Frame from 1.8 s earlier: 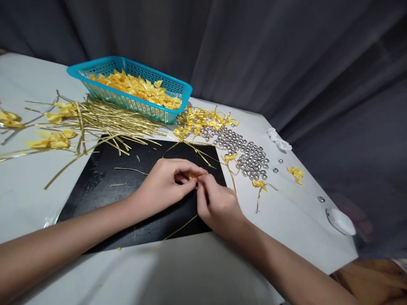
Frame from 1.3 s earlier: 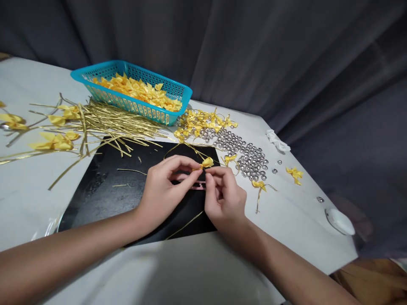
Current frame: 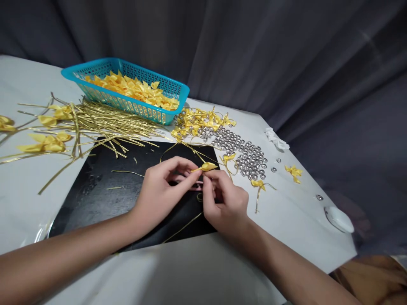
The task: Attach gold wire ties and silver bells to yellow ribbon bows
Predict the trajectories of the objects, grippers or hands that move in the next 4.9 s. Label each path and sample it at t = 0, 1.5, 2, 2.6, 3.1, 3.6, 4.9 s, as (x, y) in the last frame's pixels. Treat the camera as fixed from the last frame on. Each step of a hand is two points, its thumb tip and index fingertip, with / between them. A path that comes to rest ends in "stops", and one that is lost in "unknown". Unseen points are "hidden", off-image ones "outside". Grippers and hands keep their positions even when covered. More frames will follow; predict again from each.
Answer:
thin gold thread: (186, 225) (188, 223) (187, 223) (188, 223) (187, 224) (187, 224) (197, 217)
left hand: (201, 173)/(199, 174) (204, 172)/(197, 172) (204, 172)/(195, 173) (199, 172)/(194, 173) (200, 171)/(195, 174) (201, 172)/(194, 173) (194, 191)/(213, 195)
right hand: (205, 182)/(201, 181) (209, 183)/(205, 190) (208, 183)/(205, 190) (208, 183)/(205, 190) (209, 183)/(205, 190) (208, 184)/(205, 190) (213, 191)/(203, 184)

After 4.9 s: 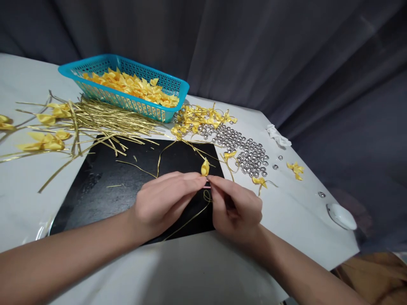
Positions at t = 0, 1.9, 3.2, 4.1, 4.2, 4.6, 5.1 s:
yellow ribbon bow: (205, 169) (219, 187) (198, 171) (197, 170) (197, 170) (197, 170) (196, 174)
thin gold thread: (197, 214) (191, 218) (191, 217) (190, 219) stops
left hand: (194, 189)/(214, 192) (194, 192)/(209, 196) (198, 172)/(194, 175) (198, 172)/(195, 173) (198, 171)/(194, 173) (198, 171)/(195, 173) (202, 175)/(201, 170)
right hand: (214, 188)/(203, 182) (209, 198)/(209, 191) (212, 177)/(202, 177) (209, 182)/(203, 185) (209, 181)/(203, 185) (209, 181)/(202, 186) (210, 183)/(201, 190)

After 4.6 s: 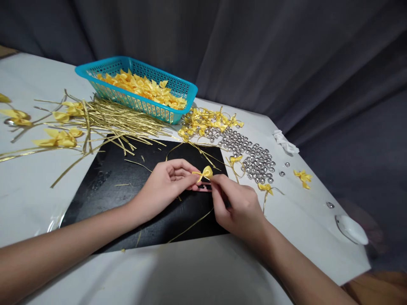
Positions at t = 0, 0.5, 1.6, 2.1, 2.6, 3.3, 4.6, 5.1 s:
yellow ribbon bow: (204, 174) (203, 177) (218, 190) (215, 194) (222, 216) (216, 188) (207, 177) (206, 177)
thin gold thread: (196, 223) (195, 224) (206, 217) (210, 212) (214, 206) (199, 222) (204, 218) (205, 217)
left hand: (206, 175)/(202, 176) (210, 179)/(209, 174) (206, 205)/(230, 213) (204, 206)/(219, 207) (221, 226)/(208, 245) (208, 191)/(212, 191) (207, 178)/(204, 185) (207, 177)/(204, 183)
right hand: (216, 186)/(209, 190) (217, 188)/(208, 194) (221, 200)/(217, 197) (218, 208)/(207, 214) (221, 222)/(214, 235) (216, 201)/(208, 196) (220, 190)/(210, 185) (219, 190)/(209, 184)

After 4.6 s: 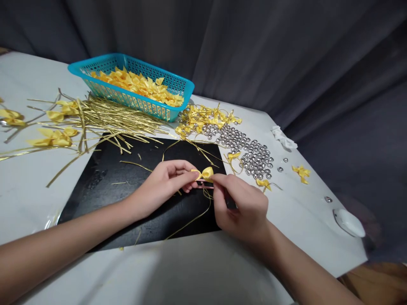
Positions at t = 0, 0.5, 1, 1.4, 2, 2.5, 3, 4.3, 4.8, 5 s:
yellow ribbon bow: (203, 174) (203, 174) (204, 173) (206, 174) (212, 182) (209, 180) (213, 188) (203, 172) stops
thin gold thread: (201, 214) (203, 213) (203, 212) (200, 214) hidden hidden hidden (204, 205) stops
left hand: (204, 174)/(201, 182) (204, 173)/(201, 180) (207, 174)/(203, 180) (202, 183)/(203, 184) (206, 197)/(207, 211) (203, 194)/(208, 205) (200, 205)/(209, 210) (204, 173)/(203, 176) stops
right hand: (217, 186)/(207, 181) (216, 186)/(206, 181) (214, 188)/(207, 189) (208, 192)/(206, 188) (212, 197)/(208, 189) (208, 195)/(199, 195) (210, 204)/(204, 206) (215, 186)/(207, 183) (215, 187)/(206, 184) (214, 187)/(206, 187)

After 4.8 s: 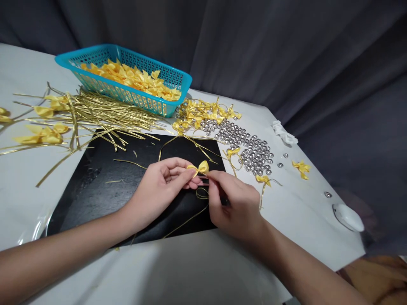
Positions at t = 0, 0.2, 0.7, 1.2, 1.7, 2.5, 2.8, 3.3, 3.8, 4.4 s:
yellow ribbon bow: (200, 169) (200, 169) (206, 171) (209, 176) (211, 177) (212, 178) (211, 179) (214, 179) (213, 183) (205, 189)
thin gold thread: (202, 203) (202, 202) (200, 203) (201, 204) (199, 210) (198, 212) (198, 212) (199, 212) hidden hidden
left hand: (201, 169)/(199, 172) (202, 170)/(199, 172) (199, 179)/(202, 182) (195, 189)/(211, 187) (193, 190)/(213, 191) (193, 194)/(212, 195) (198, 199)/(210, 199) (194, 194)/(205, 190) (205, 186)/(198, 199) (196, 202)/(201, 204)
right hand: (213, 184)/(204, 181) (212, 184)/(204, 184) (209, 190)/(202, 186) (212, 193)/(203, 190) (205, 188)/(206, 185) (210, 197)/(202, 201) (210, 194)/(204, 198) (211, 193)/(208, 203) (231, 181)/(227, 166) (211, 197)/(206, 198)

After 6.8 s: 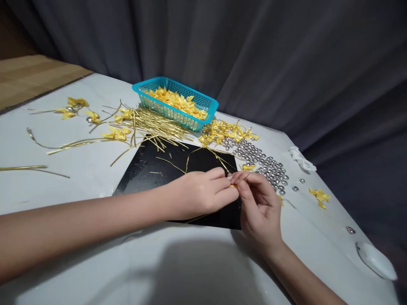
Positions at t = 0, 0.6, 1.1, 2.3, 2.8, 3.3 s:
yellow ribbon bow: (233, 186) (214, 182) (208, 186) (214, 195) (196, 182) (196, 175)
thin gold thread: hidden (209, 197) (210, 200) hidden (239, 192) (234, 181)
left hand: (233, 195)/(227, 197) (209, 183)/(209, 184) (210, 186)/(210, 188) (206, 196)/(206, 201) (199, 180)/(197, 179) (236, 177)/(223, 194)
right hand: (239, 181)/(235, 184) (214, 186)/(211, 182) (213, 183)/(213, 185) unknown

